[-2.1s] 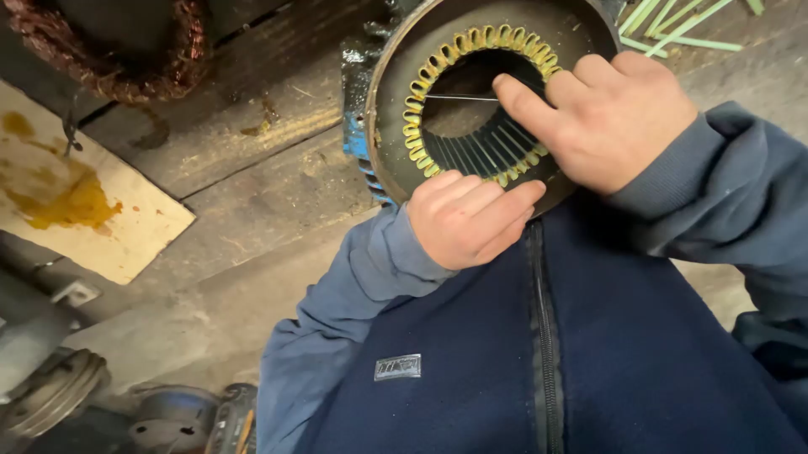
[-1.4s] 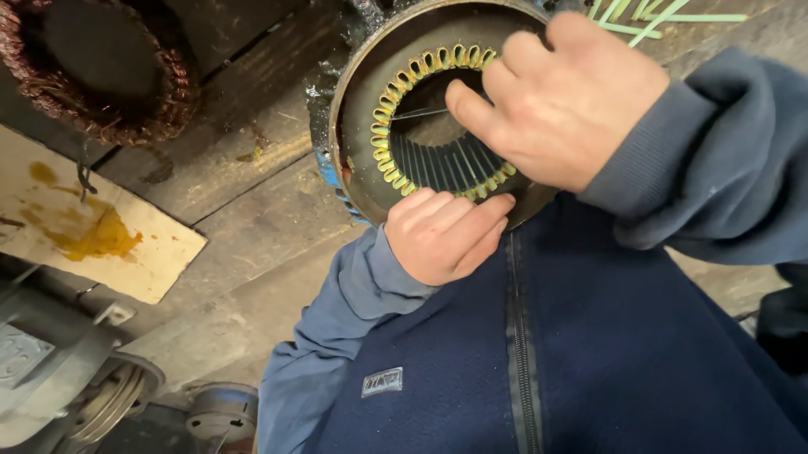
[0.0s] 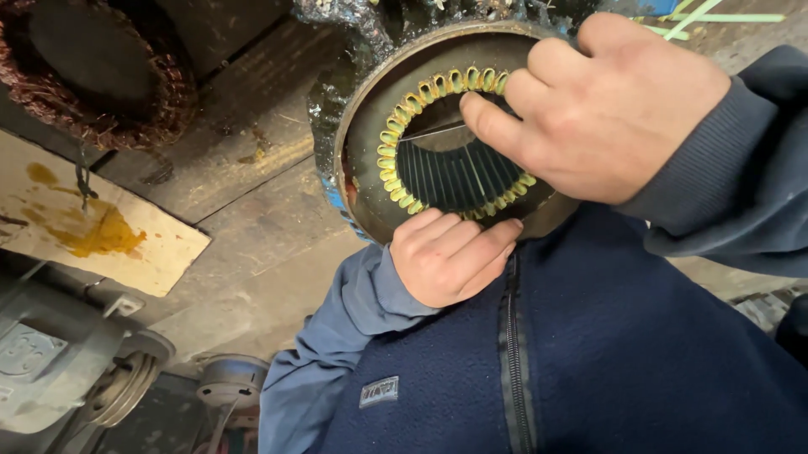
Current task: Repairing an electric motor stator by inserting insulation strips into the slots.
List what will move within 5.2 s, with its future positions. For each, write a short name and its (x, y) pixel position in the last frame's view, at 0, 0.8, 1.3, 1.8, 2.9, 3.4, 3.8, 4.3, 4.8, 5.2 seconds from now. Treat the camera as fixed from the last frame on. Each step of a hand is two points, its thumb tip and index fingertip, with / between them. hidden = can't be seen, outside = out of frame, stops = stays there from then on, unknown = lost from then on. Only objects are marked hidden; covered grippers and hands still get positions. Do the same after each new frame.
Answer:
thin-bladed knife with dark handle: (454, 126) (452, 143) (451, 137) (438, 142) (457, 172) (460, 153) (447, 150) (425, 141) (413, 124) (398, 113)
left hand: (503, 247)/(519, 224) (502, 251)/(520, 233) (501, 251)/(517, 233) (501, 253)/(516, 234) (489, 221)/(490, 213) (491, 209)/(484, 170) (491, 209)/(484, 174) (505, 236)/(494, 241) (506, 249)/(492, 249) (504, 249)/(490, 251)
right hand: (523, 136)/(481, 91) (516, 175)/(473, 125) (513, 165)/(465, 122) (492, 180)/(455, 130) (503, 187)/(469, 158) (510, 170)/(477, 134) (495, 163)/(478, 122) (471, 160)/(465, 121) (453, 139)/(448, 105) (436, 118)/(449, 110)

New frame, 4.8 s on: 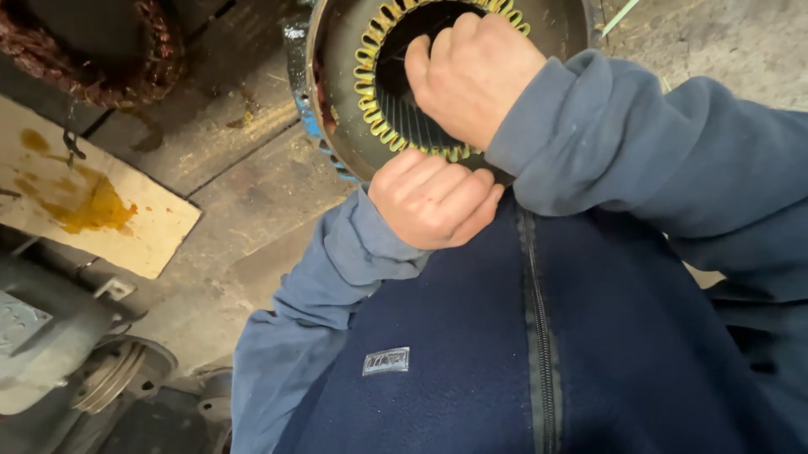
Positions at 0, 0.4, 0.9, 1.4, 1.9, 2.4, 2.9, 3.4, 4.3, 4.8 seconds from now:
thin-bladed knife with dark handle: (399, 58) (385, 57) (395, 54) (445, 105) (505, 166) (473, 145) (464, 145) (464, 137) (459, 134) (454, 156)
left hand: (495, 180)/(480, 176) (493, 181)/(478, 181) (493, 178)/(482, 175) (484, 165)/(475, 108) (478, 151)/(473, 128) (458, 151)/(464, 110) (464, 161)/(475, 113) (464, 165)/(468, 109) (464, 168)/(465, 106) (452, 166)/(467, 136)
right hand: (440, 75)/(435, 37) (425, 62)/(438, 53) (428, 57)/(445, 64) (506, 149)/(486, 107) (558, 201)/(536, 166) (505, 190)/(515, 164) (500, 195)/(499, 150) (500, 179)/(501, 135) (485, 168)/(481, 132) (486, 193)/(482, 157)

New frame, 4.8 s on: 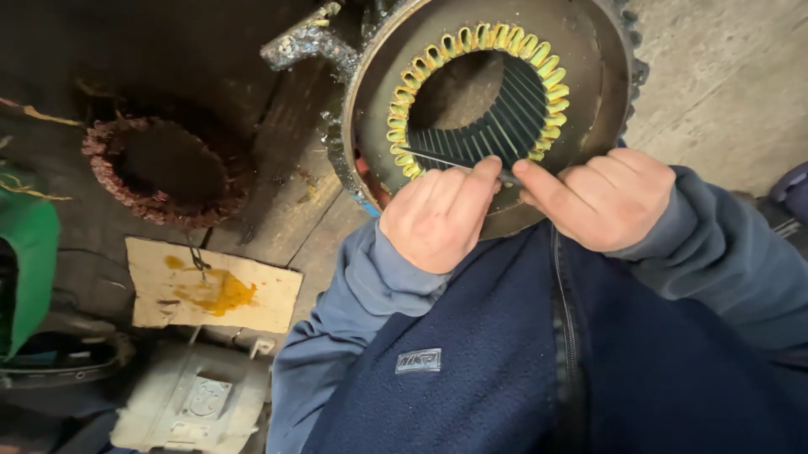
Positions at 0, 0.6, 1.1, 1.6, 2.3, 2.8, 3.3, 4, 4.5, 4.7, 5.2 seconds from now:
thin-bladed knife with dark handle: (490, 175) (494, 161) (491, 159) (442, 146) (461, 148) (473, 149) (497, 119) (541, 160) (689, 5) outside outside
pale green insulation strip: hidden hidden hidden hidden hidden hidden hidden (425, 163) (710, 127) (620, 3) hidden
left hand: (491, 188)/(496, 157) (504, 191)/(496, 139) (504, 190)/(493, 136) (468, 209)/(446, 206) (477, 247)/(494, 243) (470, 243)/(487, 237) (419, 188)/(420, 165) (406, 179)/(406, 164) (633, 200)/(625, 188) (566, 86)/(549, 72) outside
right hand: (538, 194)/(520, 165) (540, 178)/(526, 152) (538, 177)/(517, 149) (491, 187)/(473, 139) (440, 131)/(444, 123) (519, 176)/(488, 146) (547, 151)/(520, 113) (586, 175)/(573, 150) (684, 77)/(665, 51) (748, 10)/outside outside

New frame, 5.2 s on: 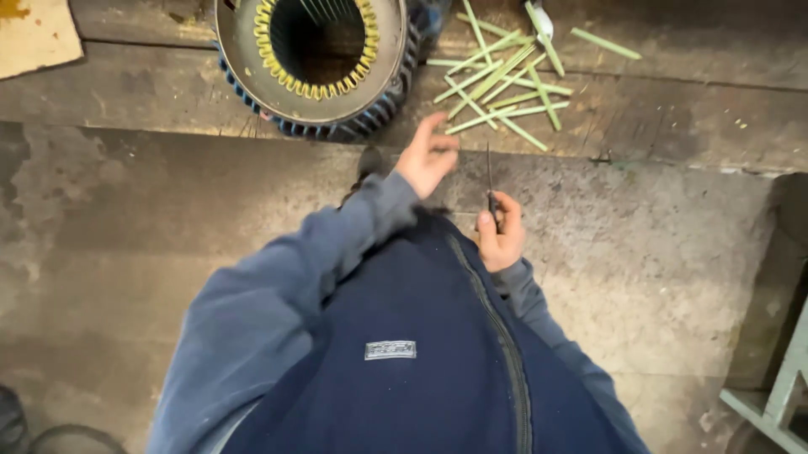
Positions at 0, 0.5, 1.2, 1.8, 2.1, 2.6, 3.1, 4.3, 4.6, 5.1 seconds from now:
thin-bladed knife with dark handle: (490, 192) (380, 49) (387, 47) (387, 47) (385, 52) (381, 39) (381, 41) (380, 49) (379, 46) (388, 26)
left hand: (451, 159)/(446, 118) (410, 113)/(431, 75) (397, 117)/(406, 99) (400, 112)/(405, 98) (400, 99)/(423, 75) (406, 92)/(428, 66) (396, 88)/(436, 55) (392, 113)/(427, 72) (393, 112)/(426, 70) (398, 83)/(431, 21)
right hand: (485, 216)/(494, 198) (418, 118)/(426, 98) (395, 107)/(407, 84) (394, 99)/(404, 79) (408, 108)/(412, 89) (405, 113)/(408, 98) (414, 104)/(419, 95) (423, 103)/(425, 77) (422, 98)/(422, 70) (420, 73)/(422, 62)

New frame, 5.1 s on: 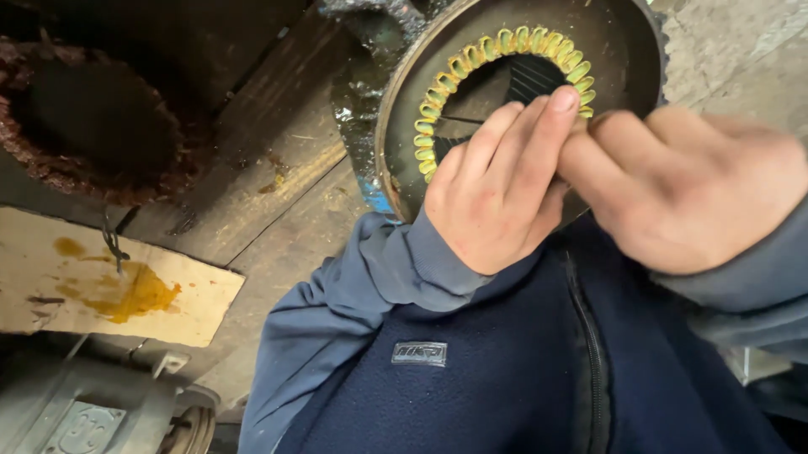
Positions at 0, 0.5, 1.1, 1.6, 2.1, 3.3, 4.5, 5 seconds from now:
thin-bladed knife with dark handle: (475, 121) (491, 114) (538, 122) (540, 113) (531, 160) (509, 134) (522, 115) (515, 134)
left hand: (548, 173)/(559, 94) (545, 161)/(590, 110) (555, 231)/(585, 227) (552, 221)/(604, 199) (550, 241)/(566, 236) (549, 253)/(582, 215) (557, 265)/(585, 234) (552, 269)/(585, 234)
right hand: (594, 171)/(579, 147) (601, 129)/(598, 115) (605, 121)/(607, 95) (613, 141)/(609, 125) (581, 187)/(605, 196) (555, 153)/(549, 143) (587, 116)/(572, 101) (555, 147)/(588, 148)

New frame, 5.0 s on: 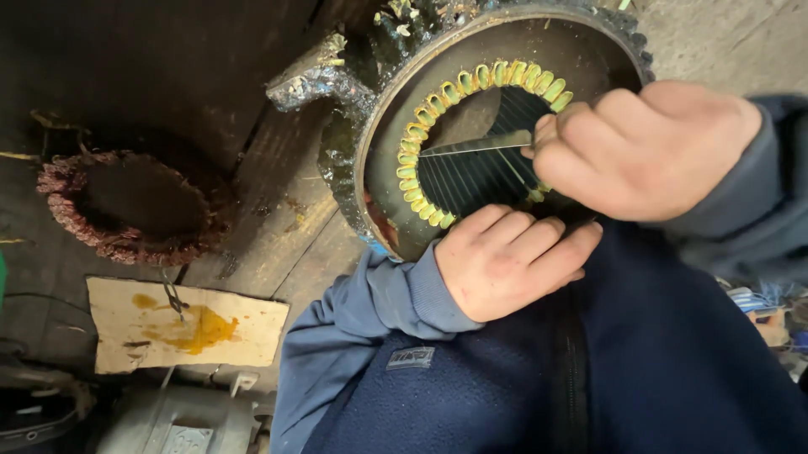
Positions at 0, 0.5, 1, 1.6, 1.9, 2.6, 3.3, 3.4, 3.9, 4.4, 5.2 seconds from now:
thin-bladed knife with dark handle: (505, 141) (509, 152) (501, 155) (445, 163) (427, 157) (485, 189) (486, 174) (485, 173) (488, 180) (486, 177) (483, 174)
left hand: (574, 267)/(599, 229) (568, 264)/(595, 232) (562, 250)/(596, 228) (557, 273)/(565, 250) (571, 281)/(563, 241) (559, 280)/(545, 265) (516, 228)/(509, 193) (516, 227)/(508, 195) (517, 224)/(509, 197) stops
right hand: (550, 145)/(584, 140) (533, 160)/(564, 148) (520, 160)/(554, 147) (510, 179)/(495, 146) (482, 161)/(468, 128) (538, 222)/(501, 162) (526, 217)/(506, 165) (526, 211)/(507, 165) (525, 230)/(504, 172) (521, 204)/(502, 170) (521, 215)/(498, 166)

